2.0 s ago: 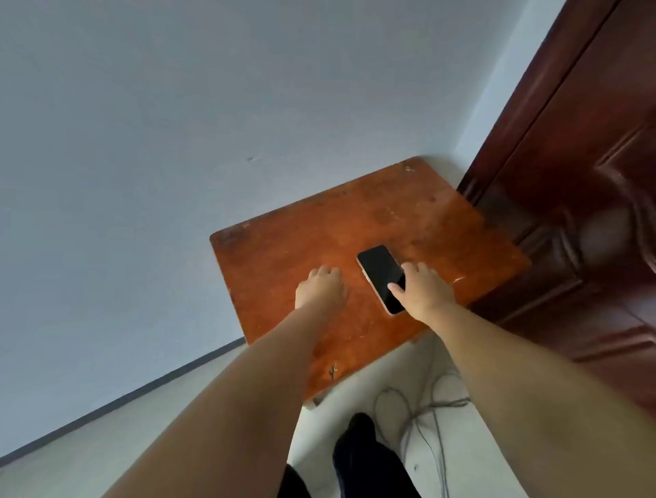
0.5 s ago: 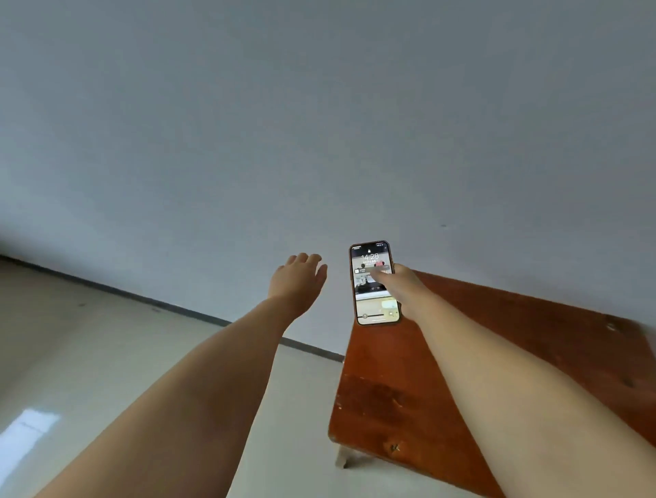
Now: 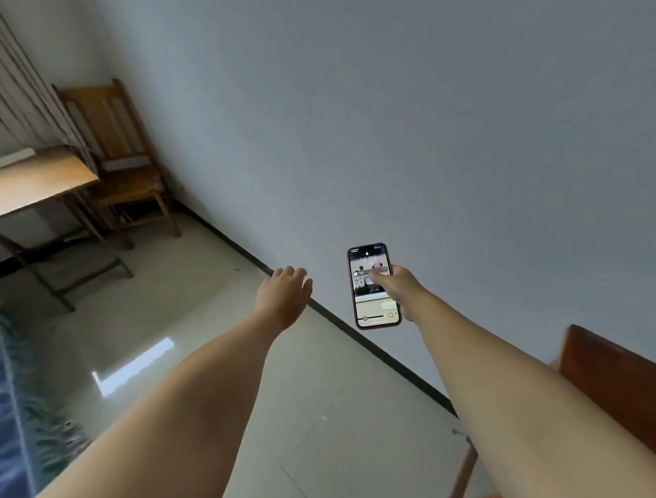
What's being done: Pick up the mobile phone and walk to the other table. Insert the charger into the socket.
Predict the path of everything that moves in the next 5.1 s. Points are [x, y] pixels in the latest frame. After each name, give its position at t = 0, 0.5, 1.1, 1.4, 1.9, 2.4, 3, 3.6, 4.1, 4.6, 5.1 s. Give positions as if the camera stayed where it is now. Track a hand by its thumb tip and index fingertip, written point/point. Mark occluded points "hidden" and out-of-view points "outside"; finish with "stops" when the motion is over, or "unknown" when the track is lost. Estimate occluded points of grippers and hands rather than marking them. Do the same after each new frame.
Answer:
smartphone in a tan case: [374, 286] [172, 247] [78, 187] [24, 177] outside outside [15, 163] [21, 170] stops
left hand: [307, 279]/[303, 274] [124, 267]/[123, 272] [29, 212]/[27, 220] outside outside outside [10, 181]/[8, 180] [12, 185]/[9, 183] outside outside outside
right hand: [370, 277]/[367, 278] [180, 244]/[180, 247] [85, 192]/[86, 195] [30, 181]/[35, 186] [2, 156]/[9, 160] outside/[2, 151] [25, 170]/[29, 172] [28, 174]/[44, 174] [0, 163]/[7, 165] outside outside

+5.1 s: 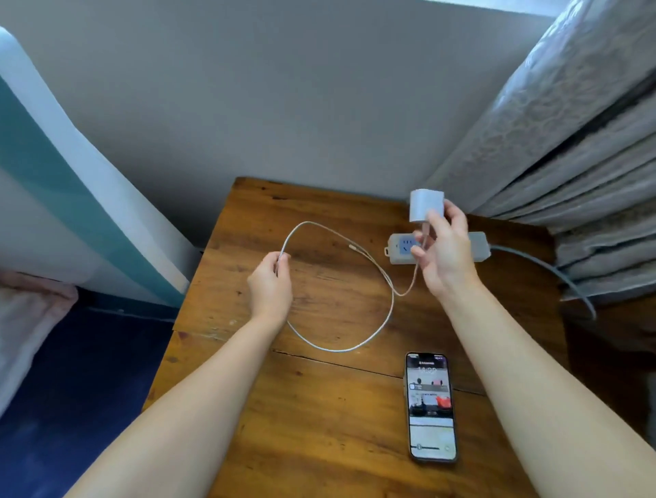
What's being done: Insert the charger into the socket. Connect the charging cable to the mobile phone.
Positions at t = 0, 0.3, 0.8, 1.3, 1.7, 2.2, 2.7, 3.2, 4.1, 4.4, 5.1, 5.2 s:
smartphone in a tan case: [430, 407] [430, 407] [430, 407] [430, 407] [430, 407] [430, 407] [430, 407] [430, 407] [430, 407] [437, 398] [445, 408] [449, 412]
white charger plug: [426, 205] [473, 242] [438, 237] [434, 234] [441, 231] [431, 235] [428, 237] [435, 238] stops
white charging cable: [343, 287] [384, 316] [368, 322] [369, 318] [370, 318] [370, 317] [369, 317] [355, 323] [377, 279] [379, 294] stops
left hand: [282, 253]/[292, 260] [312, 264]/[321, 278] [313, 279]/[319, 294] [318, 274]/[324, 287] [320, 275]/[326, 288] [321, 274]/[327, 286] [319, 276]/[326, 285] [301, 298]/[313, 289] [454, 406]/[398, 370] [459, 416]/[404, 350] [456, 417]/[420, 384] [459, 416]/[438, 399]
right hand: [428, 214]/[436, 200] [463, 253]/[480, 231] [438, 248]/[434, 223] [435, 245]/[430, 221] [442, 246]/[436, 220] [432, 247]/[430, 225] [430, 246]/[429, 233] [376, 306]/[385, 295] [475, 282]/[472, 274] [481, 292]/[477, 284] [478, 283]/[475, 275] [471, 280]/[469, 272]

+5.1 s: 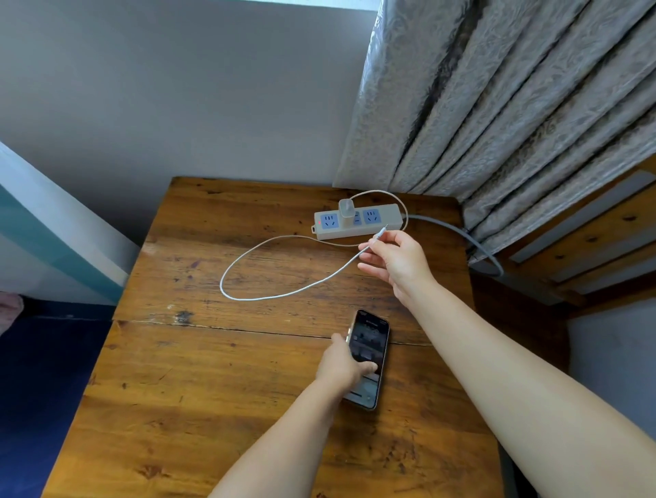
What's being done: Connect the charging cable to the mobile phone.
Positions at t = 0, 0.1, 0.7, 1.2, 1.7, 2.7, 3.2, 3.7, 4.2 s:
smartphone in a tan case: [366, 358] [367, 360] [260, 298] [228, 262] [229, 254] [269, 256] [273, 261] [282, 273] [288, 299]
white charging cable: [295, 266] [293, 265] [329, 314] [266, 342] [264, 348] [276, 368] [280, 367] [289, 362] [298, 358]
left hand: [376, 365]/[348, 344] [375, 362]/[363, 353] [273, 295]/[289, 269] [184, 231]/[240, 234] [186, 236]/[252, 229] [226, 234]/[272, 226] [228, 234]/[270, 223] [234, 242]/[256, 241] [244, 277]/[259, 278]
right hand: [371, 240]/[370, 234] [364, 237]/[364, 231] [313, 240]/[297, 251] [263, 293]/[245, 304] [268, 297]/[254, 315] [315, 295]/[291, 282] [320, 297]/[298, 281] [327, 304]/[308, 290] [330, 297]/[319, 297]

